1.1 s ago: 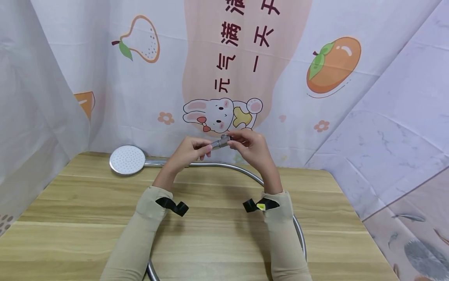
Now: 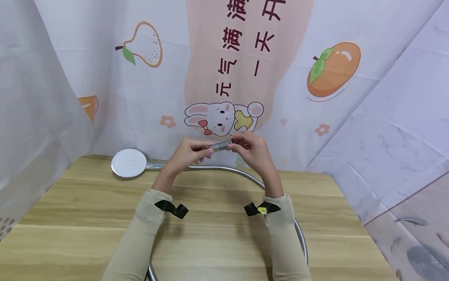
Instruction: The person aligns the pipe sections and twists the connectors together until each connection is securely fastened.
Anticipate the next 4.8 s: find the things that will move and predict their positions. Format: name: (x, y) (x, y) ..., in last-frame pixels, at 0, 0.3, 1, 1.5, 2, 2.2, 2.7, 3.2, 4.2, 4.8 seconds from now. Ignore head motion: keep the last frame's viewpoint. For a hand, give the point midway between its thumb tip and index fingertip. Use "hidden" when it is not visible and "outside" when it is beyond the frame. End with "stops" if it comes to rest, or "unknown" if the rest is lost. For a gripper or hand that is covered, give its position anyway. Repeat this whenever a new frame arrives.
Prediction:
metal angle valve: (226, 144) (225, 144) (224, 144) (224, 145) (225, 144) (226, 144) (226, 145) (229, 149) (232, 148) (235, 147)
left hand: (212, 149) (210, 147) (210, 147) (210, 148) (211, 147) (212, 147) (212, 146) (214, 148) (202, 156) (191, 145)
right hand: (227, 144) (225, 144) (225, 143) (225, 143) (226, 141) (227, 140) (228, 142) (229, 145) (231, 143) (237, 144)

